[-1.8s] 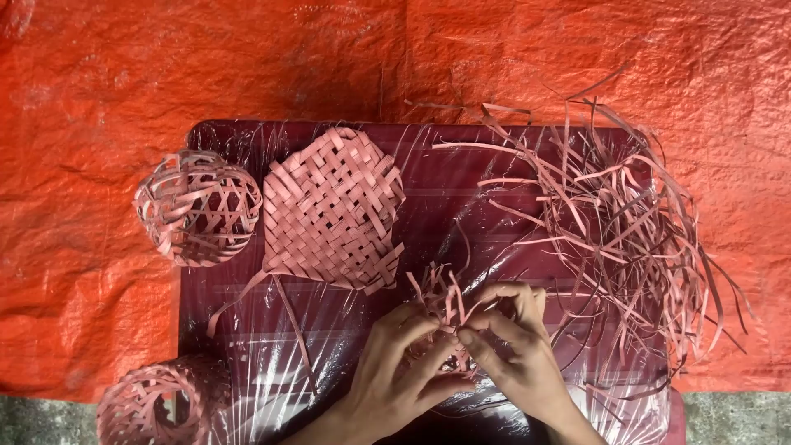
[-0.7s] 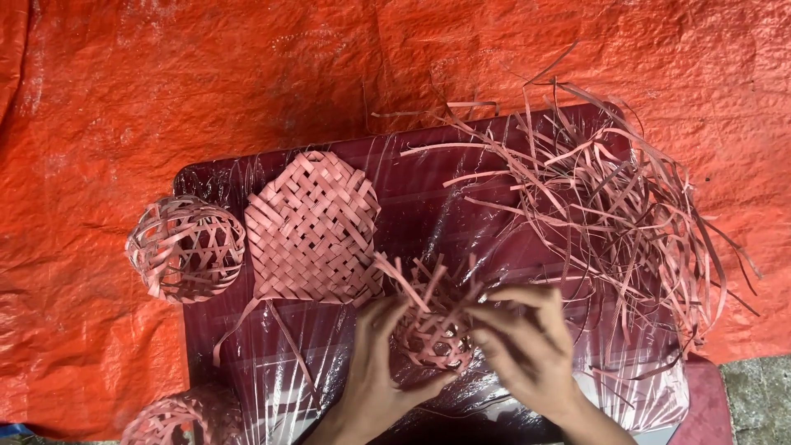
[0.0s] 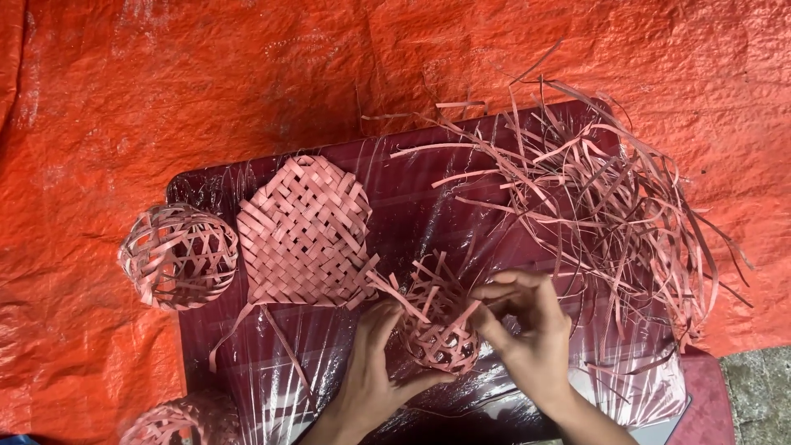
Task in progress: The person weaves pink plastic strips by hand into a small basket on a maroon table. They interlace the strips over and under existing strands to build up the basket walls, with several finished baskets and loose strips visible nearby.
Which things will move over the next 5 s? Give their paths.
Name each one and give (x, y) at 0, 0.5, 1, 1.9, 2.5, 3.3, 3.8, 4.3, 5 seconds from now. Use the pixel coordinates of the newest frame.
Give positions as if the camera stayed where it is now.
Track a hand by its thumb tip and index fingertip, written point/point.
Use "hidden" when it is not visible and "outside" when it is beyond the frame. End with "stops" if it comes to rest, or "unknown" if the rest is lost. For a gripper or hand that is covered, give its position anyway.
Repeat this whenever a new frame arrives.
small unfinished pink woven basket: (440, 335) (433, 339) (435, 337) (435, 327) (434, 335) (423, 340) stops
left hand: (450, 385)/(396, 309) (437, 387)/(381, 299) (437, 386)/(397, 306) (431, 367)/(417, 315) (433, 376)/(428, 326) (447, 389)/(419, 330) (449, 383)/(421, 330) (444, 375)/(414, 323) (443, 375)/(414, 324)
right hand: (475, 308)/(496, 285) (486, 312)/(479, 282) (477, 310)/(473, 287) (480, 311)/(484, 299) (468, 344)/(457, 336) (444, 344)/(445, 330) (448, 348)/(451, 330) (478, 329)/(487, 310) (438, 345)/(455, 318)

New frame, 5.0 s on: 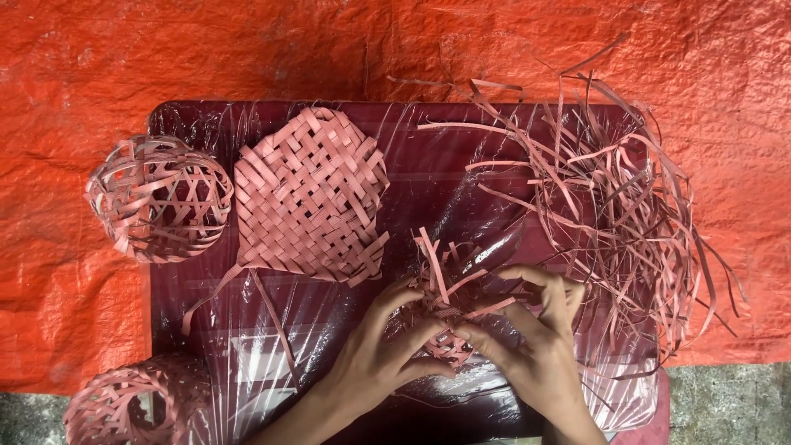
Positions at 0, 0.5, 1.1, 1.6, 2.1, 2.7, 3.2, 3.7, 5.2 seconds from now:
small unfinished pink woven basket: (445, 331) (450, 328) (452, 324) (451, 333) (468, 340) (459, 332) (447, 329) (439, 323) (440, 323)
left hand: (453, 367)/(439, 314) (451, 371)/(441, 318) (445, 372)/(434, 312) (431, 383)/(409, 307) (437, 386)/(423, 307) (439, 375)/(421, 299) (437, 365)/(417, 297) (442, 374)/(411, 286) (448, 372)/(453, 328)
right hand: (459, 339)/(479, 312) (476, 333)/(489, 324) (466, 342)/(485, 306) (526, 317)/(530, 307) (543, 305)/(550, 286) (509, 304)/(536, 275) (478, 326)/(481, 317) (483, 333)/(470, 318) (471, 327)/(471, 321)

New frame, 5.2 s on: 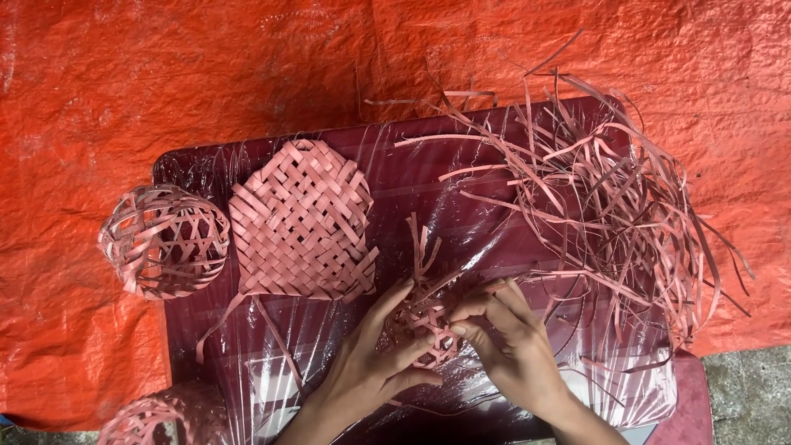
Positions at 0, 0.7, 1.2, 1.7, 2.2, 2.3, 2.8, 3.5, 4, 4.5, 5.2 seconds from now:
small unfinished pink woven basket: (424, 329) (419, 330) (421, 331) (422, 330) (423, 329) (424, 327) (426, 333) (437, 347) (423, 366) (416, 366) (414, 370)
left hand: (439, 377)/(429, 333) (443, 379)/(432, 333) (445, 377)/(430, 335) (438, 385)/(411, 324) (439, 382)/(402, 320) (443, 377)/(408, 324) (449, 380)/(426, 349) (404, 405)/(382, 316) (422, 356)/(407, 356) (408, 376)/(413, 356) (411, 368)/(406, 361)
right hand: (457, 331)/(455, 325) (446, 327)/(444, 316) (466, 323)/(441, 320) (493, 323)/(490, 316) (469, 329)/(463, 300) (458, 331)/(458, 307) (459, 336)/(452, 330) (467, 348)/(470, 358) (444, 370)/(448, 370) (433, 381)/(438, 381) (435, 382)/(432, 380)

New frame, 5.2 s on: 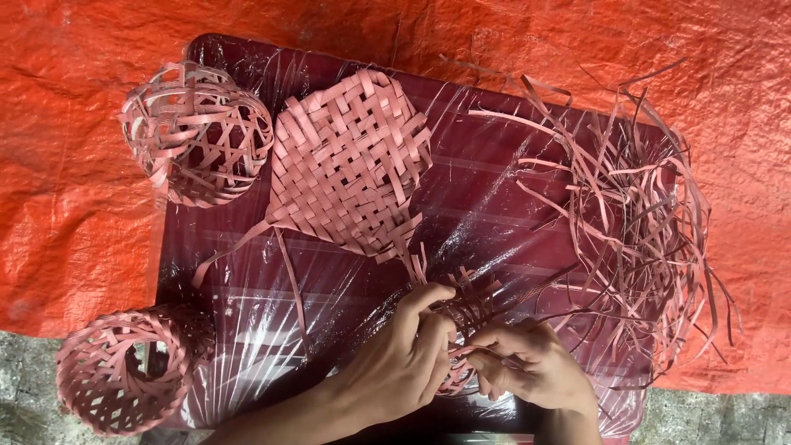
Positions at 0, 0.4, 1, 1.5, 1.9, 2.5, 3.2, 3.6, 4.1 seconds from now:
small unfinished pink woven basket: (450, 346) (450, 346) (453, 344) (466, 340) stops
left hand: (447, 344)/(444, 335) (446, 343)/(450, 323) (455, 354)/(453, 338) (458, 357)/(488, 324) (459, 358)/(486, 325) (429, 346)/(454, 330) (421, 355)/(452, 345) (437, 355)/(455, 344) (464, 363)/(458, 356)
right hand: (471, 363)/(467, 360) (465, 364)/(466, 365) (469, 355)/(469, 359) (478, 342)/(473, 347) (474, 347)/(474, 347) (471, 352)/(475, 352) (477, 356)/(476, 359) stops

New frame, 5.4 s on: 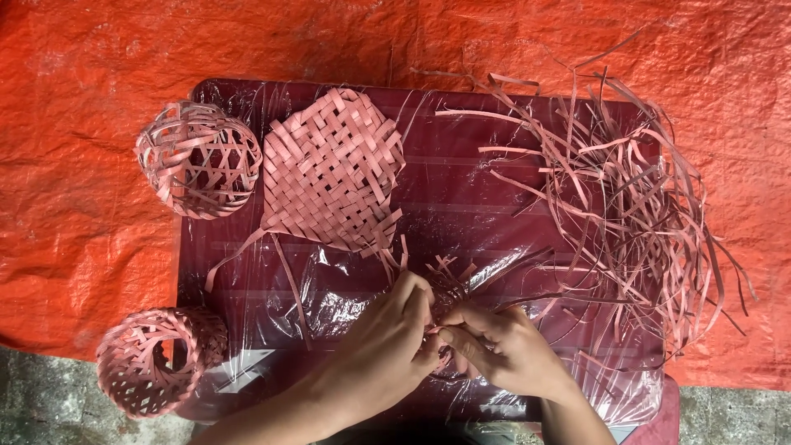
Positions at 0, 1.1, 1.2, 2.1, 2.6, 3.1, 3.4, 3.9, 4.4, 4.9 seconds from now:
small unfinished pink woven basket: (445, 329) (442, 313) (441, 314) (438, 319) (433, 313) (434, 324) (433, 320) (436, 309) (441, 303) (429, 304)
left hand: (434, 344)/(429, 326) (398, 308)/(436, 290) (418, 318)/(437, 301) (405, 282)/(408, 256) (403, 272)/(395, 230) (407, 288)/(394, 283) (417, 303)/(424, 274) (421, 309)/(415, 285) (415, 317)/(416, 314) (433, 312)/(428, 302)
right hand: (445, 338)/(441, 347) (468, 319)/(463, 325) (467, 318)/(465, 328) (486, 316)/(473, 316) (490, 319)/(468, 315) (480, 322)/(462, 323) (472, 327)/(463, 328) (479, 315)/(467, 318) (468, 320)/(448, 301) (457, 335)/(443, 321)

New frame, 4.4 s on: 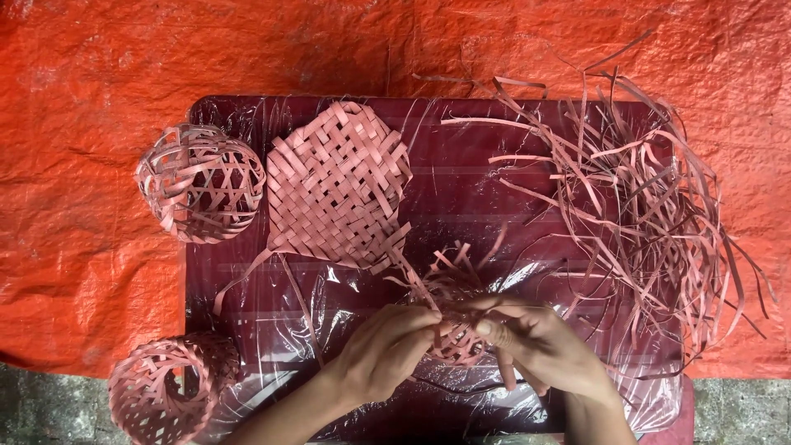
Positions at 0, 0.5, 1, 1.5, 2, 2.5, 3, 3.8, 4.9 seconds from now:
small unfinished pink woven basket: (456, 321) (445, 325) (444, 321) (439, 332) (437, 330) (440, 323) stops
left hand: (431, 337)/(431, 335) (449, 333)/(444, 325) (436, 330)/(442, 317) (428, 346)/(432, 339) (434, 337)/(427, 333) (436, 354)/(443, 316) (439, 354)/(439, 314) (429, 359)/(432, 324) (445, 347)/(429, 318)
right hand: (485, 339)/(462, 319) (475, 357)/(459, 341) (461, 344)/(464, 346) (448, 362)/(451, 350) (447, 355)/(449, 348) (452, 346)/(454, 338) (459, 344)/(458, 339) (459, 348)/(456, 346) (457, 344)/(455, 345)

